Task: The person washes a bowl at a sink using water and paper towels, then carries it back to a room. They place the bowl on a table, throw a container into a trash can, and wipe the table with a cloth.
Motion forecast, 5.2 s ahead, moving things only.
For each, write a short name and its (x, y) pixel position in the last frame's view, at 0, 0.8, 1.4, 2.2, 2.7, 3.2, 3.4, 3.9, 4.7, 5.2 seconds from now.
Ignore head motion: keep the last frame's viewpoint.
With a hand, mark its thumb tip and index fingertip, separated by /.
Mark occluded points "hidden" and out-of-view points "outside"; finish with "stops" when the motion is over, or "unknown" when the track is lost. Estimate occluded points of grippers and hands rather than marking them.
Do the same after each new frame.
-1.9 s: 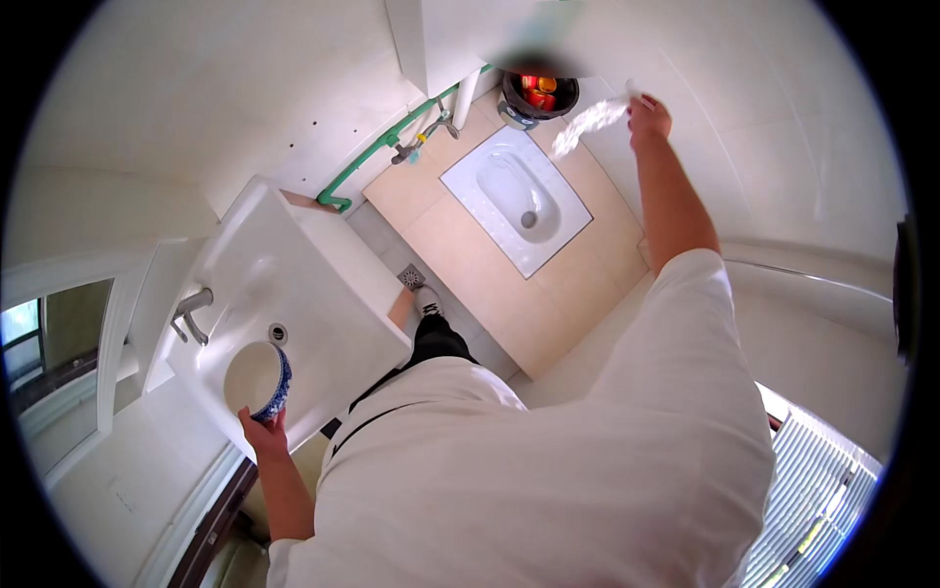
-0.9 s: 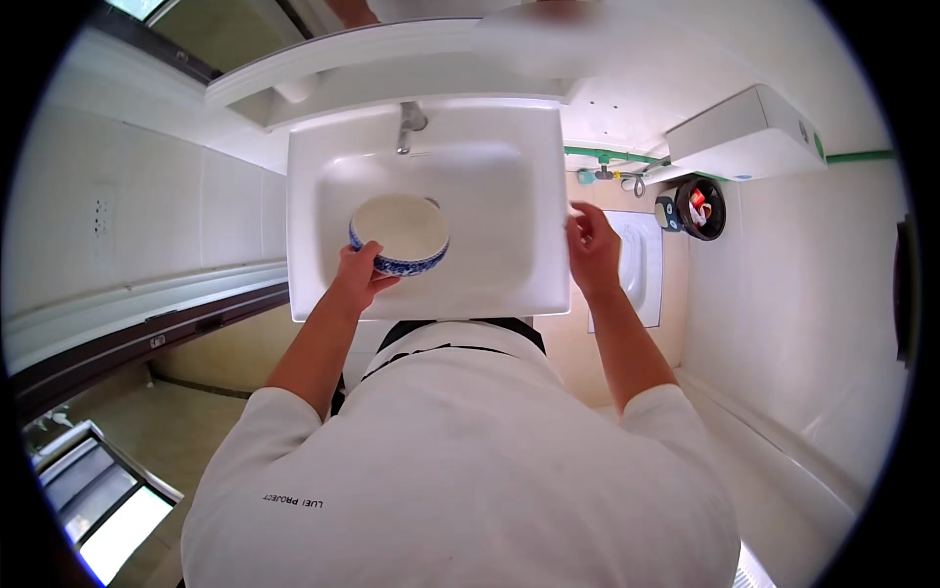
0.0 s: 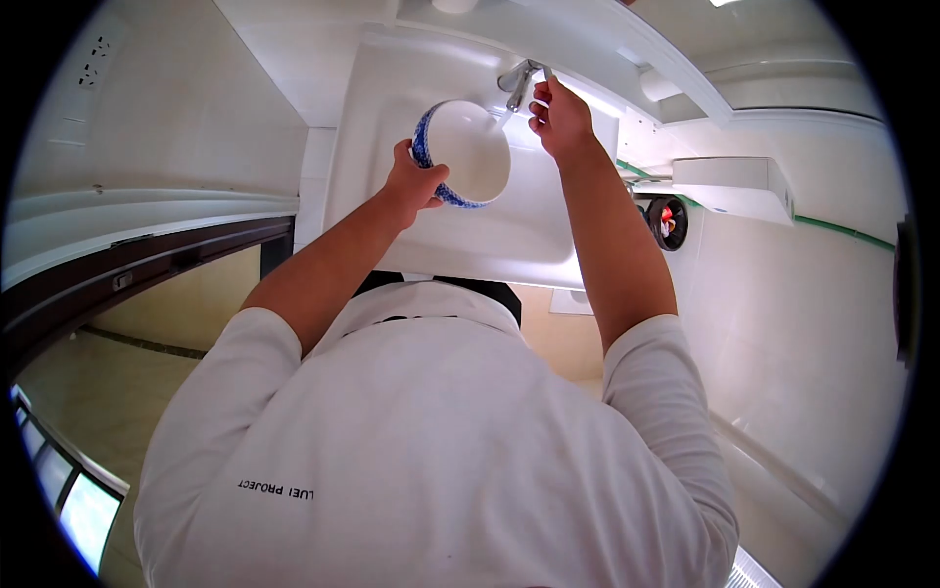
blue and white ceramic bowl: (461, 153) (491, 148) (482, 154) (463, 191) (474, 217) (466, 223) (462, 218) (474, 184) (480, 159) (479, 187)
left hand: (448, 173)/(415, 150) (466, 173)/(450, 150) (473, 179)/(439, 160) (453, 175)/(420, 168) (442, 189)/(455, 207) (432, 190)/(445, 214) (433, 186)/(444, 209) (447, 195)/(439, 176) (467, 188)/(441, 160) (465, 232)/(424, 192)
right hand: (551, 80)/(538, 90) (586, 239)/(578, 241) (588, 217)/(578, 222) (515, 214)/(498, 231) (513, 200)/(500, 229) (506, 202)/(488, 237) (504, 198)/(484, 230) (510, 189)/(501, 209) (540, 143)/(548, 109) (580, 256)/(581, 239)

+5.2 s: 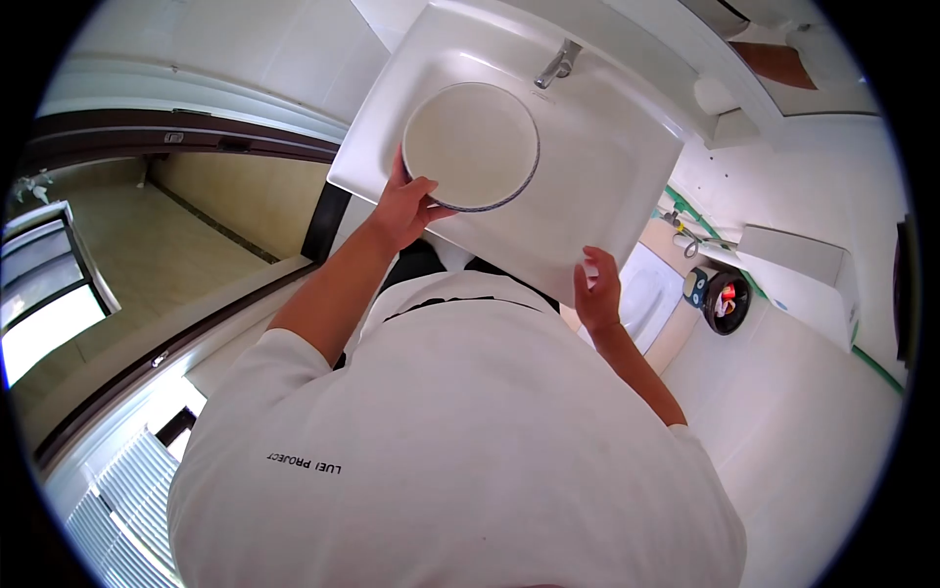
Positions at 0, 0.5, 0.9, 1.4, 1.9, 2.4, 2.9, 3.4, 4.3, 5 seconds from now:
blue and white ceramic bowl: (472, 147) (362, 176) (297, 208) (239, 228) (181, 263) (153, 225) (132, 161) (135, 125) (147, 51) outside
left hand: (437, 183)/(420, 139) (332, 216)/(322, 172) (276, 244)/(272, 205) (230, 263)/(222, 233) (186, 291)/(179, 280) (158, 249)/(153, 246) (129, 183)/(128, 177) (127, 145)/(128, 136) (134, 67)/(142, 55) outside
right hand: (578, 268)/(587, 249) (480, 247)/(483, 235) (402, 262)/(405, 250) (362, 252)/(364, 240) (266, 207)/(269, 204) (239, 183)/(249, 168) (239, 172)/(261, 165) (255, 153)/(270, 156) (201, 164)/(210, 171) outside

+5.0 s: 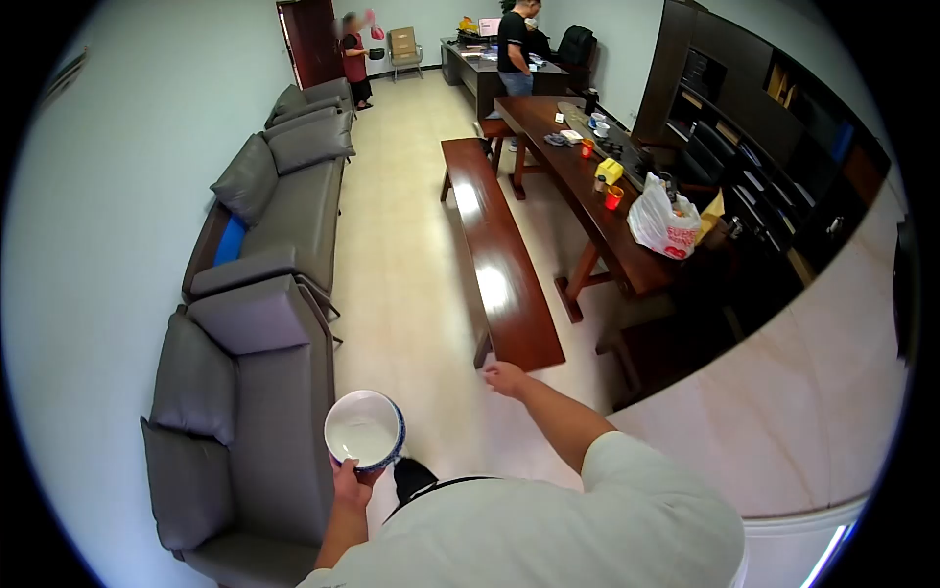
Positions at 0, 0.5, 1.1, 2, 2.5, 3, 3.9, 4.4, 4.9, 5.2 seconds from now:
blue and white ceramic bowl: (364, 431) (331, 296) (366, 178) (385, 117) (415, 104) (431, 94) (441, 82) (428, 73) (428, 61) (429, 50)
gray cloth: (555, 140) (555, 140) (555, 140) (555, 140) (555, 140) (555, 140) (507, 97) (458, 112) (448, 63) (445, 52)
left hand: (357, 460)/(340, 441) (314, 314)/(311, 296) (352, 186)/(349, 181) (372, 119)/(375, 117) (404, 101)/(405, 103) (421, 90)/(423, 93) (428, 80)/(432, 81) (416, 71)/(422, 72) (415, 59)/(422, 60) (416, 48)/(424, 49)
right hand: (487, 377)/(488, 376) (504, 384)/(514, 390) (467, 214)/(471, 217) (446, 207)/(450, 214) (505, 138)/(516, 141) (539, 138)/(552, 140) (517, 85)/(519, 90) (473, 102)/(465, 103) (456, 58)/(451, 59) (444, 50)/(444, 50)

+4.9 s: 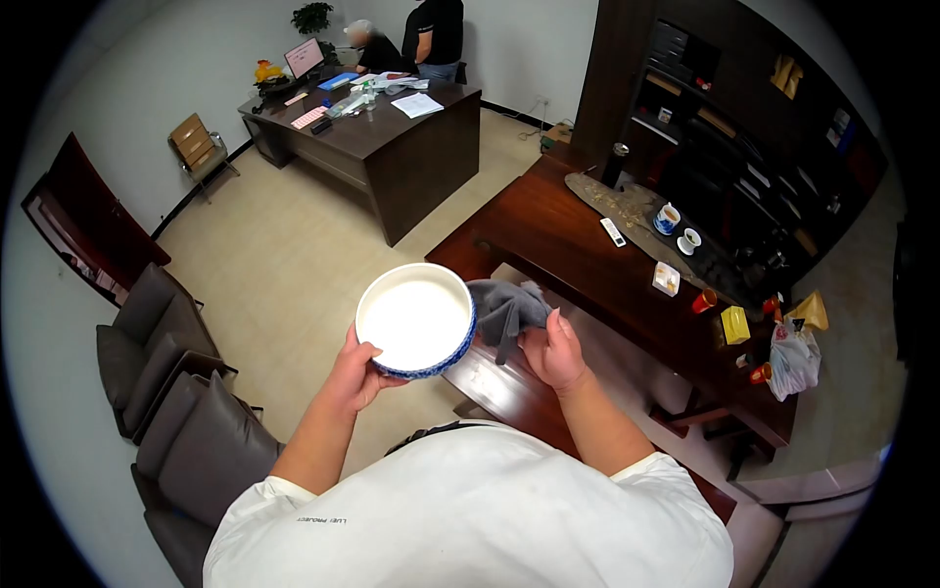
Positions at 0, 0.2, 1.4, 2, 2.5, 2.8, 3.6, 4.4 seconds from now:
blue and white ceramic bowl: (416, 320) (424, 305) (473, 326) (493, 328) (515, 309) (515, 299) (490, 322) (467, 329)
gray cloth: (507, 313) (517, 306) (550, 273) (524, 253) (563, 333) (540, 364) hidden (514, 380)
left hand: (379, 349)/(377, 313) (378, 334)/(382, 293) (418, 349)/(424, 301) (449, 345)/(459, 319) (484, 332)/(487, 304) (493, 332)/(480, 293) (455, 344)/(461, 313) (428, 350)/(435, 315)
right hand: (554, 307)/(518, 300) (546, 324)/(506, 295) (529, 288)/(478, 267) (546, 282)/(508, 272) (586, 305)/(548, 285) (574, 318)/(534, 298) (536, 290)/(508, 278) (528, 333)/(487, 315)

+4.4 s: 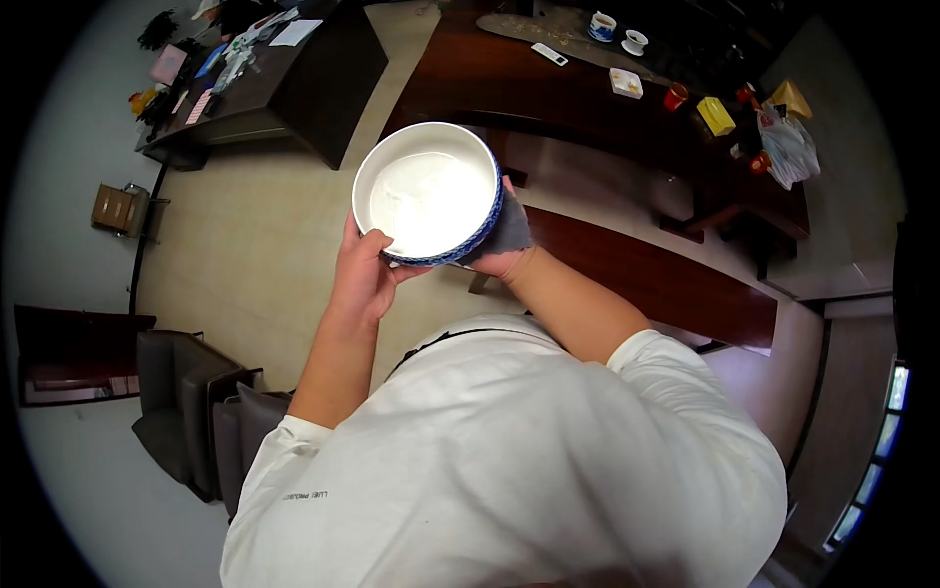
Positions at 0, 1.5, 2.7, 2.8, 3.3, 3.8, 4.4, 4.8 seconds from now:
blue and white ceramic bowl: (427, 194) (528, 115) (542, 80) stops
gray cloth: (507, 228) (688, 223) (683, 333) (692, 322) (732, 278) (739, 313) (733, 317) (709, 330)
red and gold paper cup: (759, 163) (759, 163) (759, 163) (759, 163) (759, 163) (765, 165) (760, 154) (715, 94)
left hand: (391, 236)/(383, 195) (519, 129)/(509, 112) (535, 81)/(518, 77) (535, 78)/(518, 69) (711, 133)/(709, 113) (769, 168)/(774, 156) (764, 157)/(766, 145) (730, 96)/(729, 78)
right hand: (497, 168)/(442, 168) (707, 213)/(688, 195) (712, 356)/(703, 330) (719, 343)/(709, 318) (751, 294)/(738, 279) (758, 330)/(747, 313) (749, 330)/(737, 315) (730, 343)/(719, 334)

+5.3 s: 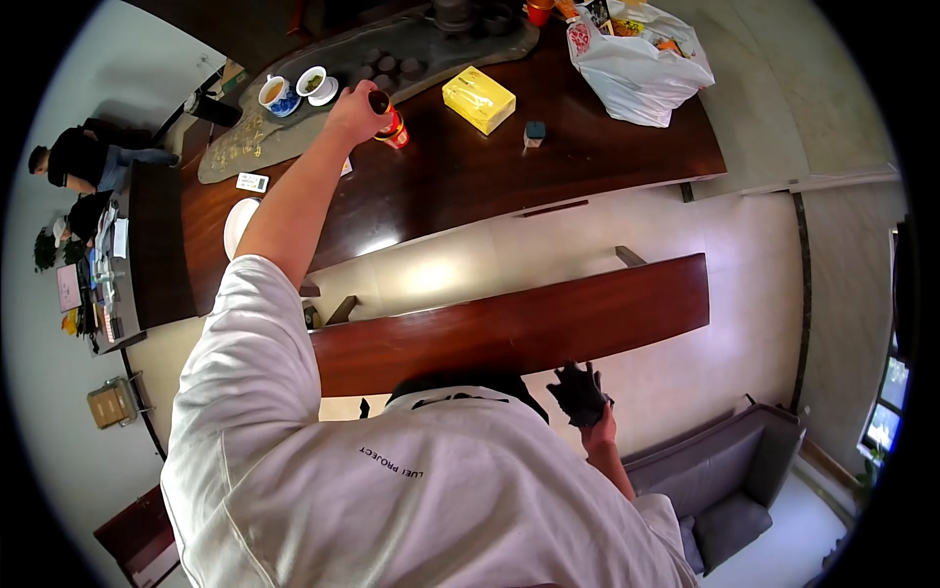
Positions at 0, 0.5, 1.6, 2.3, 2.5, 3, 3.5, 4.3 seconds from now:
gray cloth: (579, 394) (575, 402) (539, 349) (385, 437) (350, 437) (337, 419) (314, 389) (336, 472)
red and gold paper cup: (385, 115) (396, 124) (299, 373) (316, 514) (318, 518) (278, 481) (243, 409) (266, 344)
left hand: (389, 120)/(374, 90) (403, 134)/(389, 105) (308, 390)/(283, 373) (321, 526)/(302, 519) (320, 527)/(300, 523) (276, 489)/(263, 486) (241, 423)/(227, 411) (261, 351)/(254, 341)
right hand: (608, 402)/(592, 392) (602, 408)/(587, 398) (551, 334)/(535, 335) (376, 420)/(377, 419) (338, 419)/(342, 420) (319, 406)/(333, 405) (310, 386)/(324, 386) (336, 483)/(346, 481)

